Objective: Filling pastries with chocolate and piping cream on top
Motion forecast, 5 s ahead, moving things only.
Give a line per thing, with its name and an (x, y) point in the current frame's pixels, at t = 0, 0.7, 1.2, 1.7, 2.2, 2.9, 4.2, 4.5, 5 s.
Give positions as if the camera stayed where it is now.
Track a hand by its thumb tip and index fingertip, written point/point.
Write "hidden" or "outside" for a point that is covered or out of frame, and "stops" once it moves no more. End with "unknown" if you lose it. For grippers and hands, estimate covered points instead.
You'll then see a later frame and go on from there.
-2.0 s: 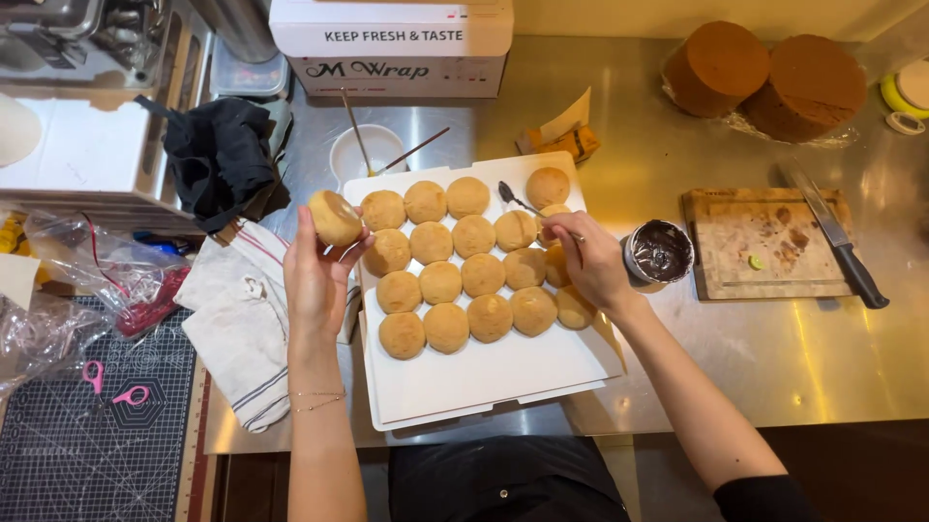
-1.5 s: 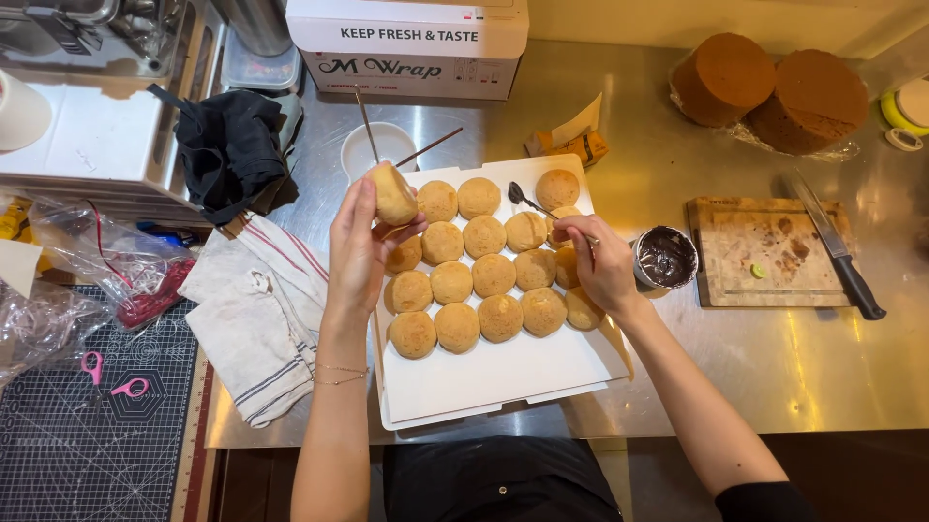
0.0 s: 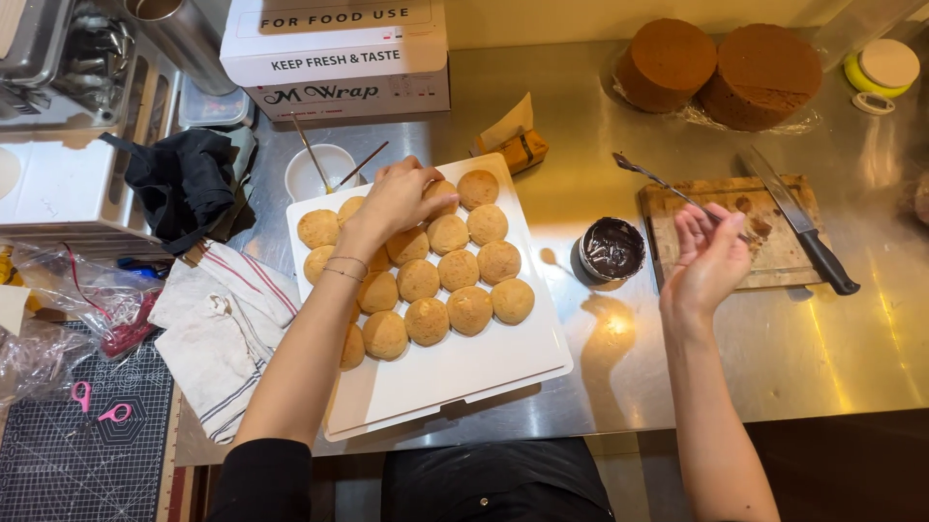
long metal spoon: (679, 194) (645, 275) (646, 268) (518, 211) (507, 211) (562, 178) (645, 277) (647, 279) (649, 265)
round golden pastry: (478, 188) (481, 185) (444, 130) (395, 140) (409, 148) (451, 141) (476, 197) stops
left hand: (451, 198)/(442, 184) (498, 205)/(470, 166) (434, 96)/(449, 130) (388, 114)/(402, 118) (414, 123)/(419, 129) (474, 137)/(454, 124) (315, 285)/(280, 274) (330, 291)/(297, 290) (342, 275)/(294, 258)
right hand: (743, 219)/(713, 209) (673, 272)/(650, 276) (677, 287)/(665, 279) (532, 218)/(520, 219) (528, 223)/(512, 222) (609, 181)/(587, 179) (669, 288)/(655, 284) (675, 278)/(652, 283) (678, 264)/(654, 264)

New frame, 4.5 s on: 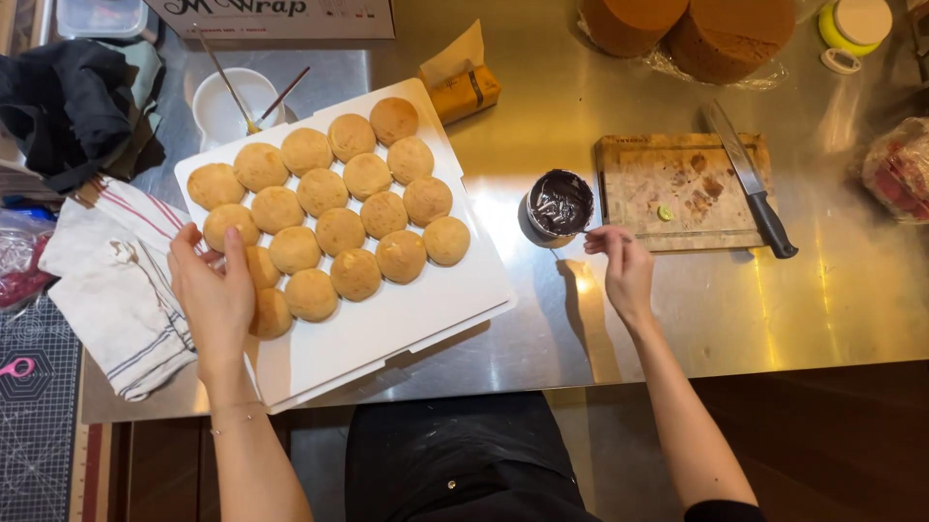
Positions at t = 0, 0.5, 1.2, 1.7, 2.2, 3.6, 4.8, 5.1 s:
long metal spoon: (586, 231) (590, 216) (611, 194) (227, 201) (217, 202) (411, 148) (594, 229) (592, 219)
round golden pastry: (229, 228) (227, 208) (177, 166) (144, 188) (158, 191) (222, 187) (205, 199) (205, 199)
round golden pastry: (258, 267) (258, 267) (258, 267) (258, 267) (258, 267) (258, 267) (219, 245) (155, 232)
left hand: (231, 230)/(192, 229) (244, 213)/(188, 192) (190, 163)/(169, 151) (109, 189)/(164, 189) (119, 186)/(184, 185) (245, 201)/(198, 166) (249, 264)/(191, 228) (172, 236)/(134, 223)
right hand: (614, 229)/(592, 235) (618, 215)/(595, 215) (644, 221)/(635, 217) (243, 216)/(236, 216) (232, 221)/(230, 219) (478, 174)/(456, 169) (644, 230)/(616, 227) (629, 249)/(615, 238)

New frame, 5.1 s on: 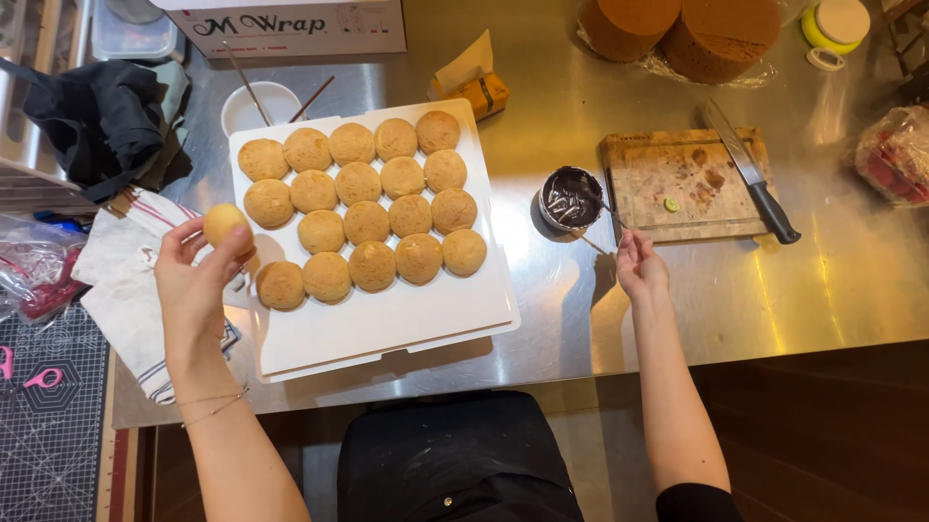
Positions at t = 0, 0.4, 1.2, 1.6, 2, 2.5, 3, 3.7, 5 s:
long metal spoon: (613, 215) (553, 184) (277, 254) (298, 238) (369, 202) (479, 184) (613, 218) (612, 217) (263, 320)
round golden pastry: (226, 228) (173, 240) (190, 241) (176, 232) (191, 227) (263, 234) (256, 238) stops
round golden pastry: (280, 286) (280, 286) (280, 286) (280, 286) (280, 286) (280, 286) (280, 286) (279, 284) (176, 305)
left hand: (243, 231)/(205, 221) (147, 239)/(180, 237) (179, 234)/(209, 226) (164, 224)/(187, 211) (219, 232)/(175, 209) (287, 229)/(263, 222) (268, 230)/(234, 227) (299, 291)/(234, 271) (193, 310)/(180, 286)
right hand: (650, 242)/(636, 232) (612, 201)/(585, 191) (301, 266)/(295, 263) (328, 241)/(320, 246) (426, 198)/(403, 202) (544, 211)/(520, 207) (655, 230)/(635, 225) (651, 214)/(625, 213) (283, 350)/(272, 338)

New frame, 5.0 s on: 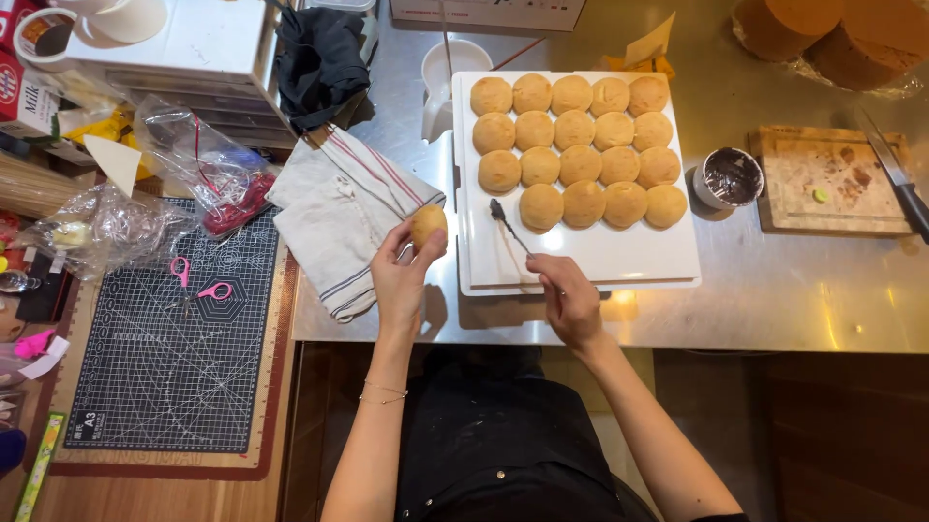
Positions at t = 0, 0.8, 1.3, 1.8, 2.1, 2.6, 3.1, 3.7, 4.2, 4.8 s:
long metal spoon: (523, 245) (532, 235) (581, 203) (673, 207) (760, 212) (777, 202) (764, 197) (746, 212) (776, 175) (587, 240)
round golden pastry: (428, 228) (449, 234) (434, 227) (495, 208) (495, 212) (501, 220) stops
round golden pastry: (541, 206) (541, 206) (541, 206) (541, 206) (541, 206) (541, 206) (532, 220) (560, 197) (462, 203) (454, 220)
left hand: (444, 233)/(418, 214) (464, 235)/(441, 222) (464, 241)/(409, 205) (514, 228)/(472, 183) (504, 235)/(477, 195) (513, 242)/(486, 196) (533, 247)/(512, 204) (563, 223)/(529, 180) (472, 219)/(429, 182) (475, 245)/(430, 201)
right hand: (541, 274)/(526, 263) (555, 261)/(537, 252) (645, 214)/(614, 213) (739, 232)/(707, 224) (819, 243)/(787, 233) (824, 210)/(799, 210) (793, 185)/(768, 194) (781, 238)/(769, 229) (841, 193)/(813, 185) (629, 243)/(602, 248)

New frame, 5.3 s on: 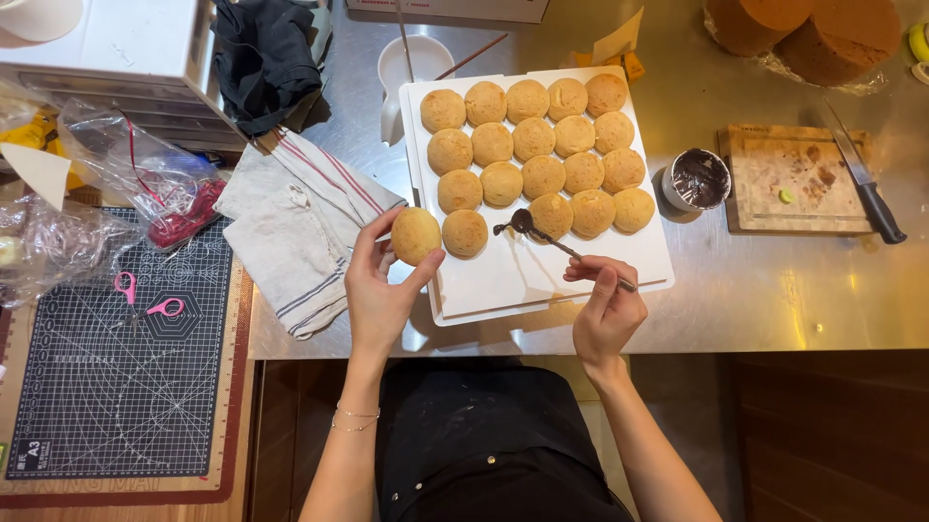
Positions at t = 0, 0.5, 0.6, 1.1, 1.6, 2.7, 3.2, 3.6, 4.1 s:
long metal spoon: (569, 252) (574, 230) (571, 228) (648, 223) (765, 215) (631, 247) (577, 261) (587, 258) (610, 228)
round golden pastry: (415, 235) (418, 241) (442, 238) (508, 225) (517, 225) stops
round golden pastry: (549, 216) (549, 216) (549, 216) (549, 216) (549, 216) (503, 202) (466, 221) (476, 218) (483, 211)
left hand: (447, 254)/(399, 206) (449, 258)/(381, 207) (467, 259)/(397, 200) (506, 247)/(493, 206) (536, 244)/(531, 204) (529, 218)/(486, 178) (495, 237)/(450, 197) (509, 236)/(460, 190) (516, 235)/(456, 184)
right hand: (615, 267)/(586, 263) (633, 245)/(608, 243) (615, 247)/(599, 244) (683, 242)/(668, 239) (823, 259)/(798, 246) (703, 270)/(659, 266) (595, 291)/(576, 276) (609, 288)/(590, 271) (674, 243)/(643, 241)

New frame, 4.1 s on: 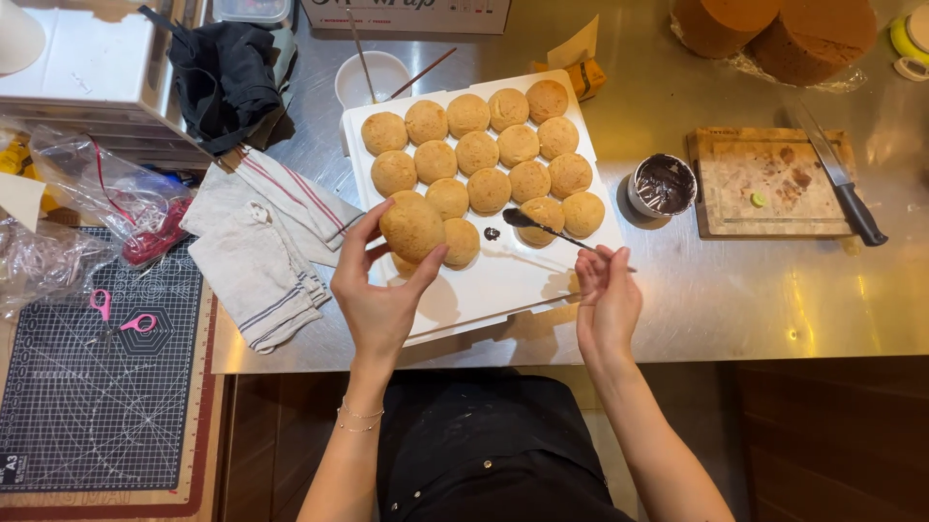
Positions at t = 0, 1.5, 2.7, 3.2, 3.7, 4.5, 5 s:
long metal spoon: (566, 238) (698, 202) (719, 199) (573, 261) (572, 261) (606, 227) (683, 224)
round golden pastry: (411, 226) hidden (496, 229) stops
round golden pastry: (540, 220) (540, 220) (455, 204) (431, 208) (432, 213) (495, 209) (533, 227)
left hand: (449, 249)/(386, 201) (535, 248)/(516, 207) (471, 224)/(446, 176) (460, 231)/(415, 179) (465, 237)/(422, 184) (518, 242)/(479, 179) (529, 245)/(527, 209)
right hand: (629, 252)/(599, 251) (733, 191)/(704, 198) (756, 222)/(745, 218) (595, 281)/(576, 273) (593, 285)/(575, 272) (646, 246)/(627, 245) (728, 245)/(703, 239)

